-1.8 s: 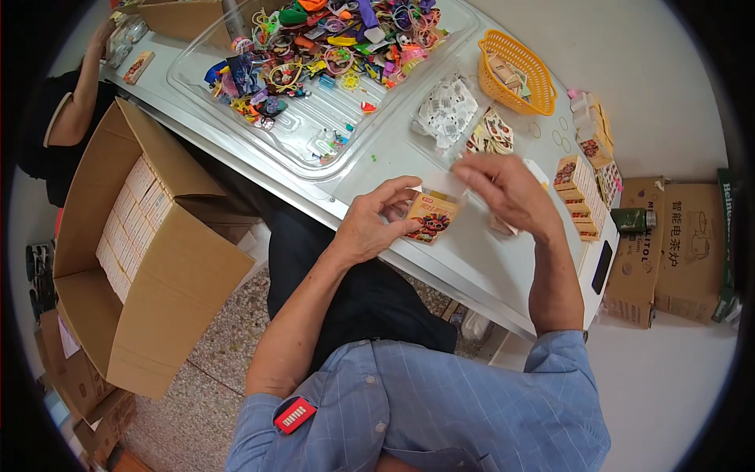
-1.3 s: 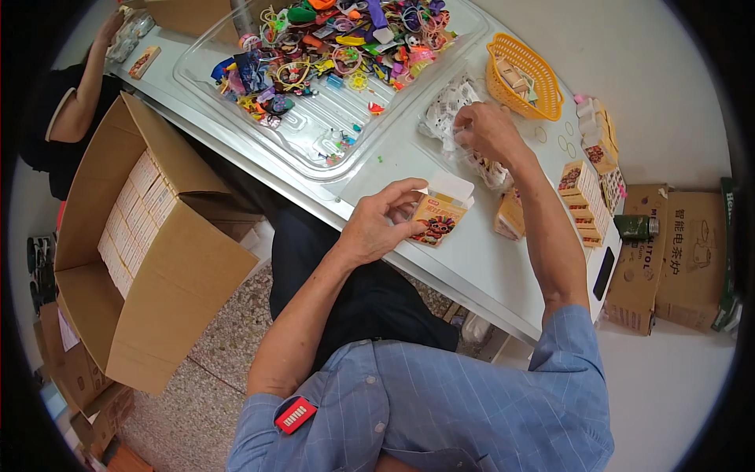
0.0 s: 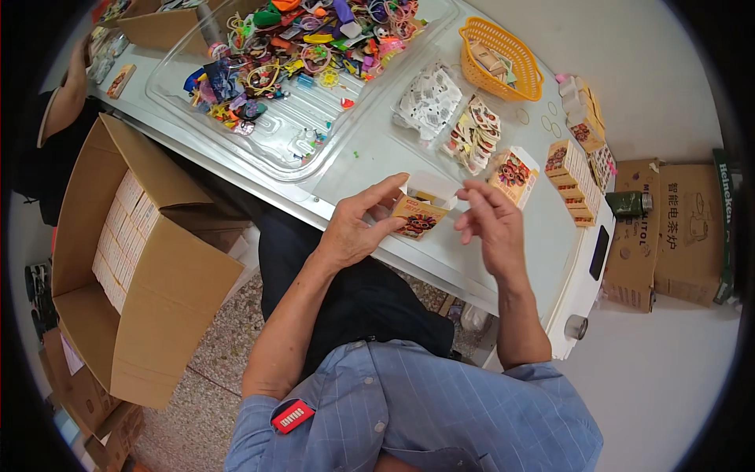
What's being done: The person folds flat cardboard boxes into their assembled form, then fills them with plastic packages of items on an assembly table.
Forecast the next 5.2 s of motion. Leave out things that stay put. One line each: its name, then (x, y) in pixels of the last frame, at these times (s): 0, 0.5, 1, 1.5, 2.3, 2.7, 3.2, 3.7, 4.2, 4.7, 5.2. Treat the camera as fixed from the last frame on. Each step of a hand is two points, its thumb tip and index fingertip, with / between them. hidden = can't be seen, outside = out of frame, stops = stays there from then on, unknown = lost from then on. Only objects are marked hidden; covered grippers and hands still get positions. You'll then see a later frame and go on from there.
small orange printed box: (420, 214) (421, 218) (406, 228) (408, 228) (408, 231) (404, 232) (448, 243) (573, 239) (578, 237) stops
left hand: (403, 225)/(406, 178) (410, 217)/(428, 195) (408, 208)/(415, 194) (413, 208)/(416, 199) (411, 207)/(416, 202) (406, 218)/(411, 207) (404, 224)/(409, 208) (391, 205)/(391, 196) stops
right hand: (474, 193)/(465, 183) (444, 205)/(435, 192) (428, 228)/(428, 210) (434, 222)/(431, 207) (436, 222)/(431, 210) (427, 230)/(428, 216) (458, 263)/(479, 249) (578, 243)/(581, 252) (582, 236)/(587, 244) (576, 239)/(603, 239) (573, 239)/(590, 238)

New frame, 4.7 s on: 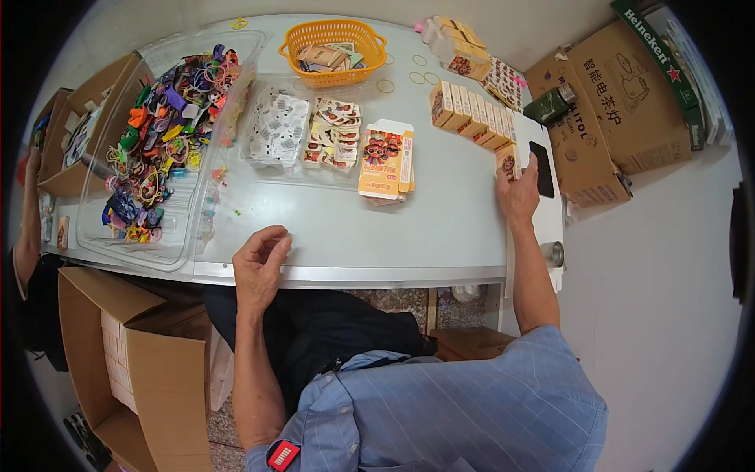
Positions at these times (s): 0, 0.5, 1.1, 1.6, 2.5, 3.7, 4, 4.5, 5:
small orange printed box: (507, 163) (505, 162) (485, 142) (485, 139) (454, 132) (504, 158) stops
left hand: (287, 241)/(284, 230) (286, 240)/(284, 229) (285, 242)/(281, 229) (286, 242)/(281, 229) (287, 242)/(283, 229) (285, 242)/(282, 230) (288, 242)/(284, 229) (298, 280)/(294, 269) (358, 180)/(346, 184)
right hand: (505, 170)/(534, 154) (503, 171)/(522, 160) (504, 150)/(508, 139) (503, 147)/(509, 139) (474, 139)/(481, 131) (508, 161)/(520, 164) (510, 164)/(530, 162) (447, 208)/(453, 206) (384, 147)/(401, 158)

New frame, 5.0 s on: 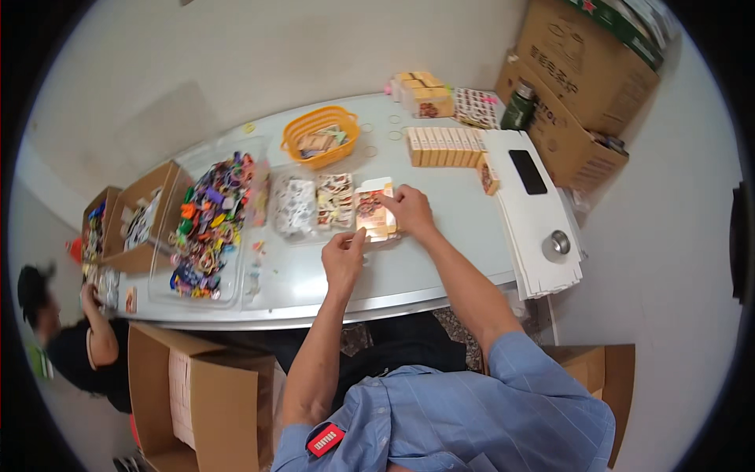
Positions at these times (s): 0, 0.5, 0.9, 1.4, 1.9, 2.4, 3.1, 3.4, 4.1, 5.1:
small orange printed box: (375, 209) (380, 221) (344, 320) (346, 350) (352, 381) (348, 382) (345, 376) (344, 373) (306, 365) (298, 266)
left hand: (362, 231)/(357, 236) (354, 251)/(350, 247) (353, 328)/(367, 282) (339, 345)/(310, 331) (345, 376)/(341, 372) (333, 373)/(330, 365) (334, 371)/(337, 365) (337, 371)/(338, 366) (309, 367)/(289, 339) (302, 278)/(279, 261)
right hand: (379, 200)/(397, 205) (402, 208)/(398, 216) (365, 299)/(360, 299) (354, 338)/(348, 335) (351, 365)/(351, 366) (346, 362)/(340, 361) (346, 363)/(342, 361) (349, 366)/(339, 361) (350, 379)/(326, 379) (314, 124)/(318, 117)

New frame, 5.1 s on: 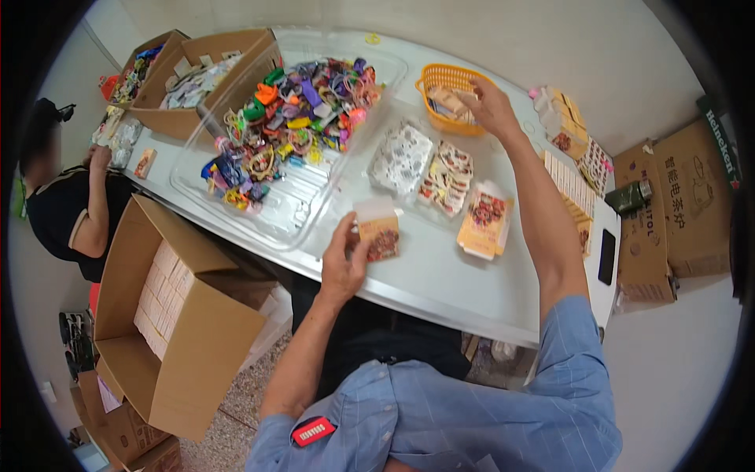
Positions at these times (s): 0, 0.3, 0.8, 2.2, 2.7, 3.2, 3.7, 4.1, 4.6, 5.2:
small orange printed box: (379, 234) (381, 239) (384, 237) (386, 237) (388, 234) (389, 234) (389, 236) (390, 234) stops
small paper card packet: hidden (442, 97) (478, 108) hidden hidden hidden hidden hidden hidden hidden
left hand: (367, 240)/(351, 209) (375, 260)/(352, 218) (376, 256)/(359, 215) (376, 252)/(363, 210) (377, 250)/(365, 207) (378, 251)/(366, 207) (378, 251)/(367, 208) (379, 252)/(367, 208) (382, 253)/(372, 209) (386, 253)/(376, 209)
right hand: (464, 87)/(468, 80) (442, 105)/(449, 90) (484, 110)/(473, 90) (416, 198)/(411, 190) (455, 164)/(462, 164) (457, 158)/(460, 156) (404, 216)/(402, 209) (378, 139)/(377, 130) (329, 151)/(324, 151) (309, 167)/(306, 163)

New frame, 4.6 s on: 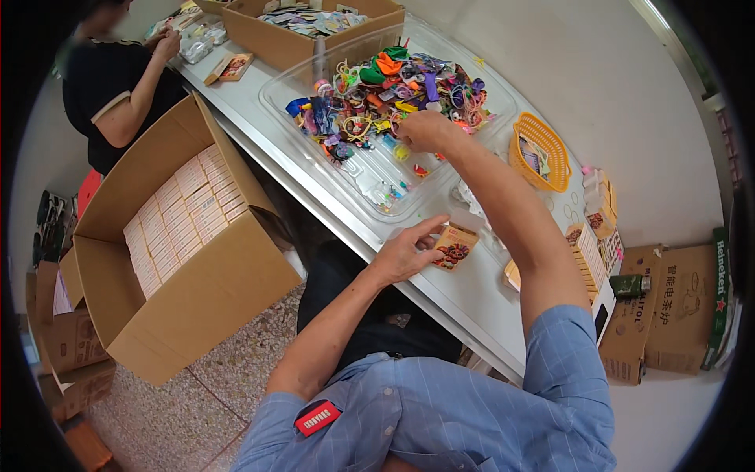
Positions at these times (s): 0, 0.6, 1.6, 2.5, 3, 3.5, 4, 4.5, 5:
small clear plastic packet: hidden hidden hidden hidden hidden (480, 193) (487, 194) (476, 217) hidden
right hand: (414, 145)/(410, 142) (394, 151)/(391, 145) (382, 205)/(374, 198) (472, 232)/(472, 222) (472, 236)/(472, 219) (485, 202)/(484, 190) (490, 193)/(494, 193) (486, 215)/(489, 212) (484, 218)/(479, 214)

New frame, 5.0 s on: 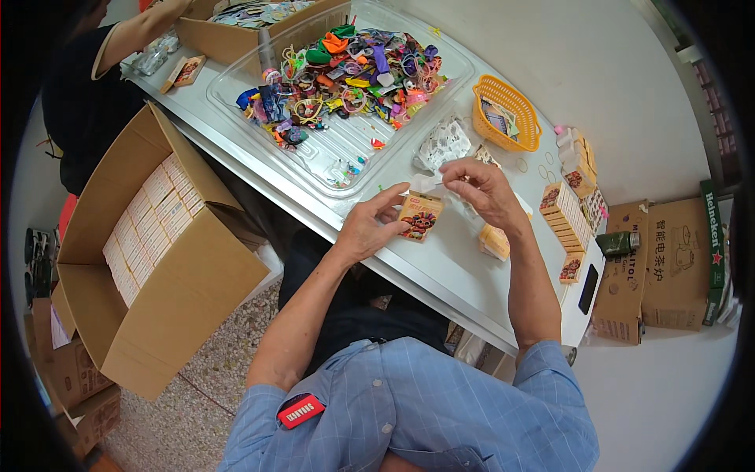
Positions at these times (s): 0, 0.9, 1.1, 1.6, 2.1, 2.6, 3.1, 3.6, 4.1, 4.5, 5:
small orange printed box: (419, 216) (428, 222) (419, 230) (419, 238) (418, 252) (415, 254) (416, 255) (414, 256) (429, 272) (543, 269) (566, 267)
left hand: (406, 228)/(405, 183) (404, 239)/(427, 218) (409, 226)/(420, 204) (408, 240)/(411, 215) (418, 238)/(423, 220) (419, 242)/(426, 230) (423, 237)/(426, 233) (412, 250)/(419, 237) (420, 260)/(427, 245) (438, 255)/(437, 226) (411, 234)/(409, 218)
right hand: (451, 184)/(445, 181) (445, 217)/(453, 211) (440, 222)/(450, 216) (432, 241)/(441, 223) (435, 249)/(441, 237) (433, 254)/(435, 241) (438, 250)/(436, 240) (433, 257)/(434, 245) (440, 285)/(457, 255) (541, 283)/(551, 287) (558, 275)/(571, 271)

